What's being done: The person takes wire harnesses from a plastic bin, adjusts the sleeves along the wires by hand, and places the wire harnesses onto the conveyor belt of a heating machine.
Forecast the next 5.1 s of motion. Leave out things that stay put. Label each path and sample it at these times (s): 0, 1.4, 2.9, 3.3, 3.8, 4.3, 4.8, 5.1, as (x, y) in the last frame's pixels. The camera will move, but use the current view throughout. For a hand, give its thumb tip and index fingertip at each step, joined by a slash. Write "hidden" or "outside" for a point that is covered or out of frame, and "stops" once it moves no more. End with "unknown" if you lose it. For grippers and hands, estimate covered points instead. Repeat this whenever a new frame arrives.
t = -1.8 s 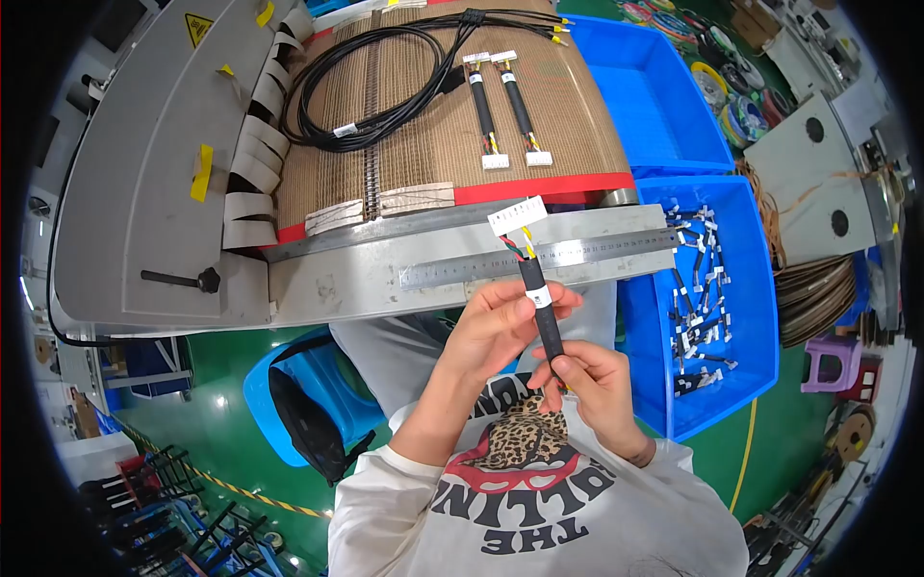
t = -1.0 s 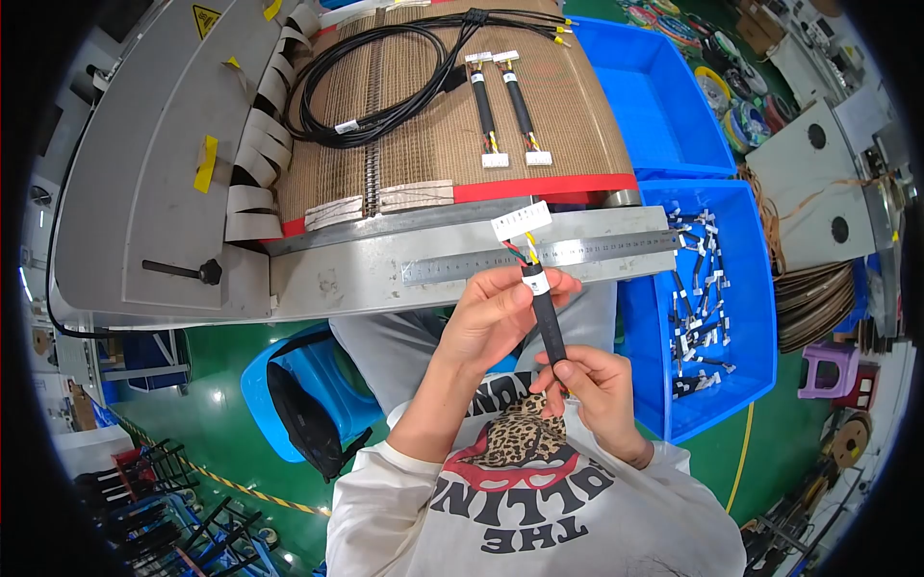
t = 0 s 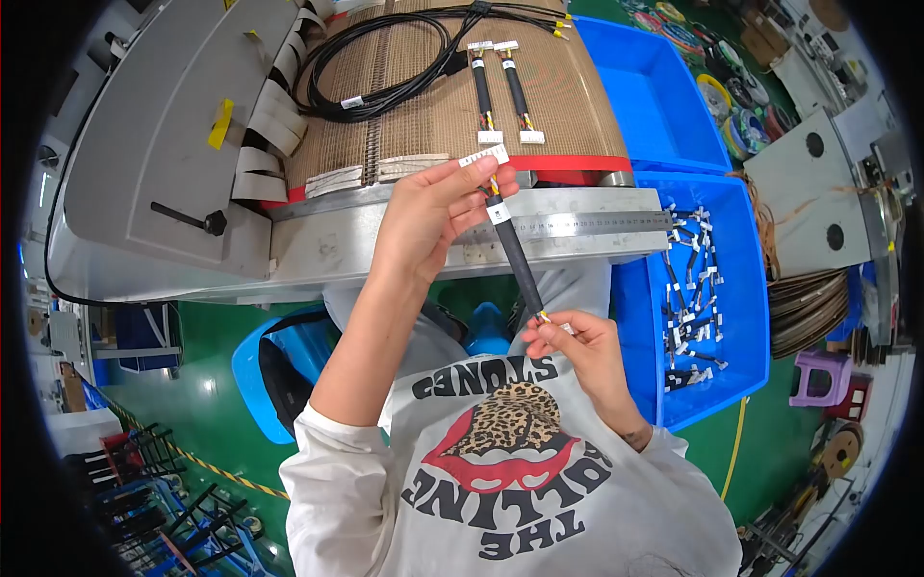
black-sleeved wire harness with white connectors: (514, 254) (541, 261) (578, 275) (553, 252) (512, 201) (520, 187) (532, 219) (540, 216)
left hand: (488, 162)/(497, 165) (531, 178)/(531, 174) (575, 289)/(588, 292) (558, 243)/(579, 246) (531, 205)/(539, 182) (529, 187)/(552, 166) (486, 135)/(506, 137) (482, 141)/(498, 141)
right hand: (545, 327)/(533, 322) (571, 320)/(569, 282) (607, 207)/(588, 203) (627, 193)/(612, 169) (558, 278)/(550, 262) (567, 267)/(554, 258) (575, 278)/(565, 261) (588, 278)/(574, 269)

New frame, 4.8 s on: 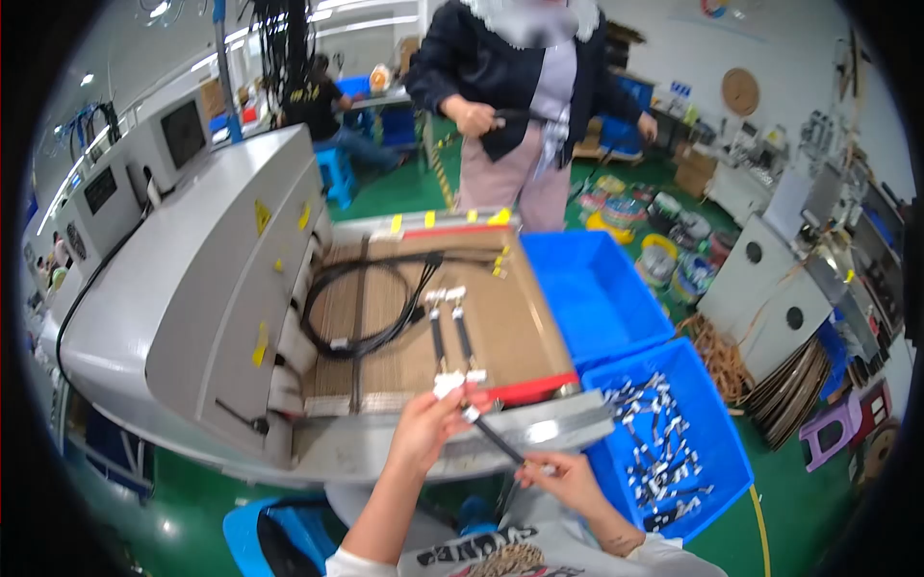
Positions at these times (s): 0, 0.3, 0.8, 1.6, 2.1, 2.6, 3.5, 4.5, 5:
black-sleeved wire harness with white connectors: (494, 437) (494, 434) (490, 427) (496, 430) (502, 429) (507, 421) (496, 344) (494, 336) (481, 333)
left hand: (458, 390)/(471, 386) (456, 395)/(466, 392) (448, 386)/(454, 384) (454, 385)/(460, 381) (468, 383)/(474, 375) (478, 372)/(484, 368) (452, 437)/(480, 440) (497, 485)/(515, 490) (492, 482)/(510, 489)
right hand: (530, 470)/(523, 459) (539, 468)/(530, 464) (536, 463)/(522, 463) (541, 465)/(523, 465) (540, 469)/(527, 470) (536, 464)/(526, 451) (490, 355)/(495, 344) (490, 344)/(501, 339) (487, 329)/(498, 304)

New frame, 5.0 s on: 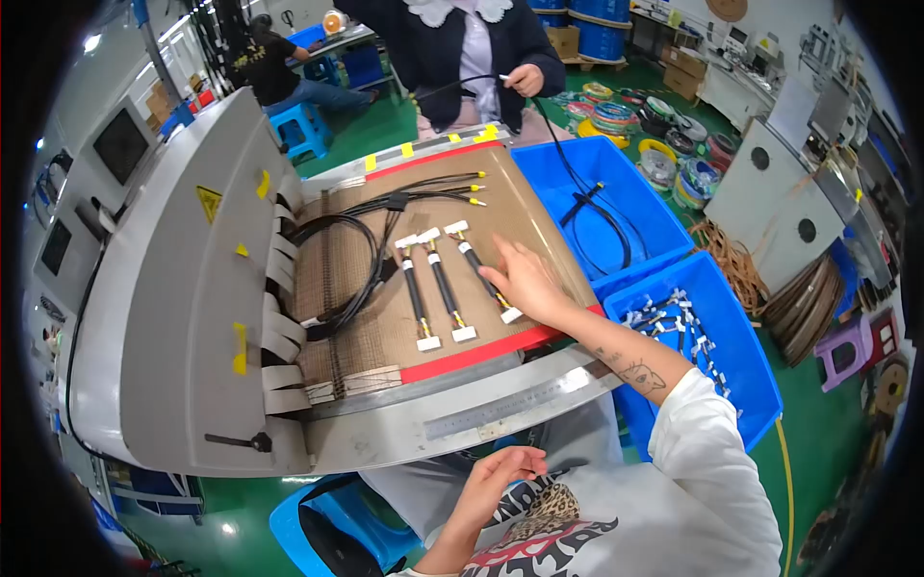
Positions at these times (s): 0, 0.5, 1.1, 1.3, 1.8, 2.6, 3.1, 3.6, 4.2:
black-sleeved wire harness with white connectors: hidden hidden hidden hidden (701, 365) (569, 400) (522, 399) (531, 390) (519, 398)
left hand: (518, 453)/(538, 456) (523, 450)/(545, 451) (521, 449)/(543, 451) (508, 445)/(525, 449) (570, 431)/(577, 437) (514, 367)/(508, 347) (434, 386)/(443, 378) (451, 366)/(454, 343) (467, 364)/(479, 348)
right hand: (486, 270)/(495, 237) (508, 324)/(497, 293) (504, 329)/(495, 300) (651, 295)/(656, 274) (686, 384)/(691, 377) (606, 421)/(610, 404) (598, 385)/(586, 378) (589, 436)/(584, 433) (561, 448)/(547, 422)

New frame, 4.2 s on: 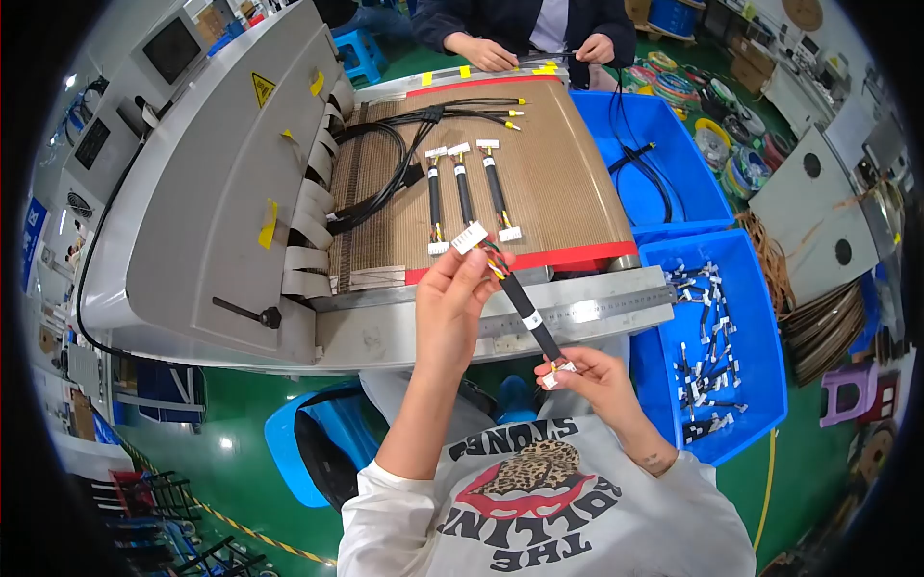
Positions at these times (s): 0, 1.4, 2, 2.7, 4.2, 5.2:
black-sleeved wire harness with white connectors: (524, 307) (581, 302) (589, 303) (531, 258) (508, 289) (542, 298)
left hand: (475, 250)/(491, 239) (500, 342)/(507, 328) (587, 345)/(602, 339) (496, 223)/(520, 201) (460, 215)/(492, 211) (519, 293)/(546, 278)
right hand: (558, 380)/(550, 349) (658, 251)/(651, 247) (625, 217)/(600, 208) (568, 323)/(552, 341) (539, 340)/(519, 337) (561, 350)/(540, 349)

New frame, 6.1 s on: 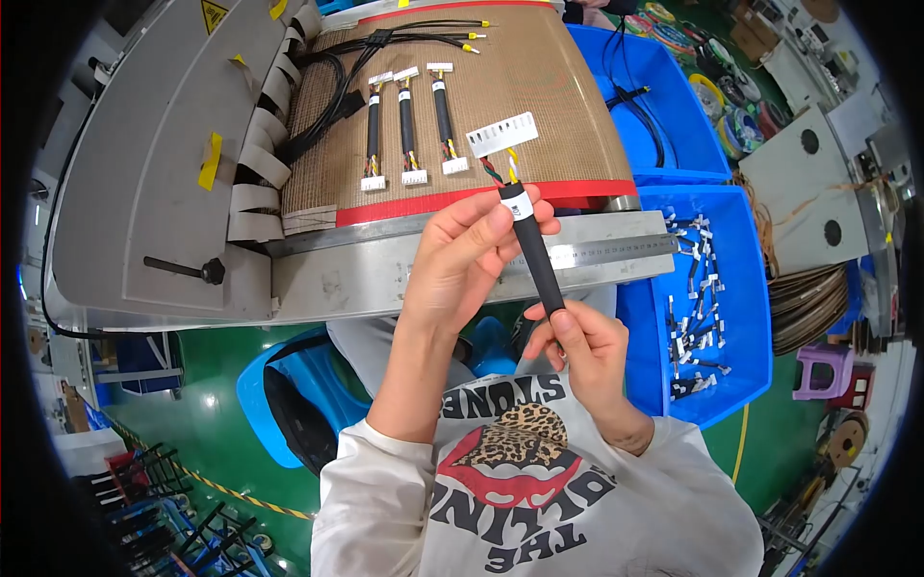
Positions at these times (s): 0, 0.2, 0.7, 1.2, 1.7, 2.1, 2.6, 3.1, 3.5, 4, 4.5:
black-sleeved wire harness with white connectors: (531, 245) (532, 241) (517, 223) (507, 231) (512, 266) (448, 323) (464, 339) (483, 338) (492, 349) (501, 354) (510, 234)
left hand: (495, 211)/(526, 187) (485, 183)/(526, 171) (480, 125)/(499, 129) (450, 113)/(471, 125) (458, 156)/(485, 151) (382, 223)/(424, 216) (402, 239)/(433, 249) (428, 253)/(454, 260) (433, 263)/(458, 270) (445, 261)/(471, 266) (448, 148)/(478, 143)
right hand: (557, 312)/(530, 309) (559, 312)/(533, 305) (553, 304)/(530, 303) (552, 323)/(530, 313) (540, 328)/(522, 307) (546, 313)/(509, 279) unknown

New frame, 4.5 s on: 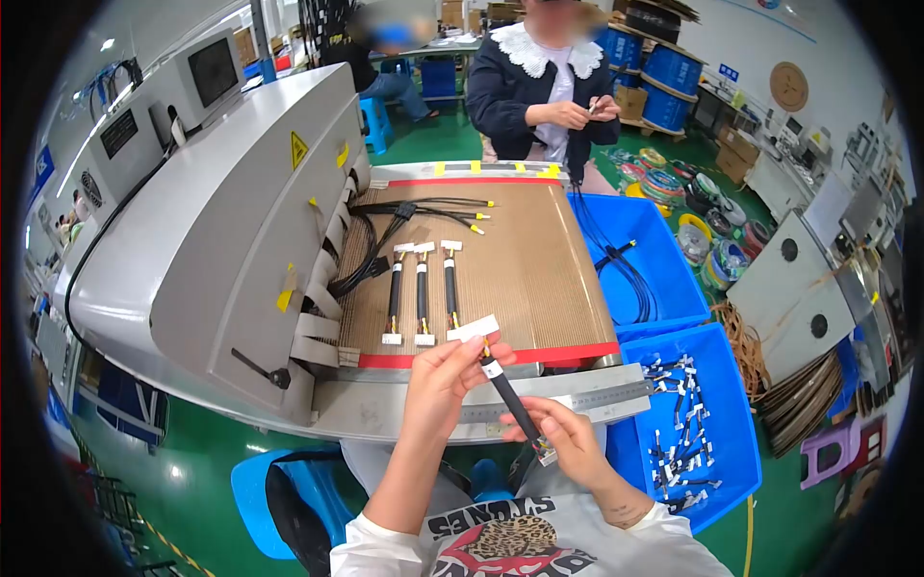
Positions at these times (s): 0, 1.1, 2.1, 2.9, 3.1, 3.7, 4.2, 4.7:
black-sleeved wire harness with white connectors: (510, 397) (532, 396) (576, 403) (582, 379) (584, 392) (561, 441) (551, 404) (547, 398)
left hand: (474, 340)/(492, 334) (518, 369)/(534, 359) (564, 400)/(584, 394) (570, 381)/(590, 375) (568, 388)/(587, 383) (542, 357)/(559, 361) (532, 338)/(545, 341) (525, 327)/(541, 331)
right hand: (543, 419)/(520, 402) (551, 427)/(528, 417) (607, 360)/(581, 347) (599, 317)/(569, 326) (600, 331)/(572, 338) (563, 414)/(537, 411) (557, 432)/(537, 430) (556, 433)/(537, 433)

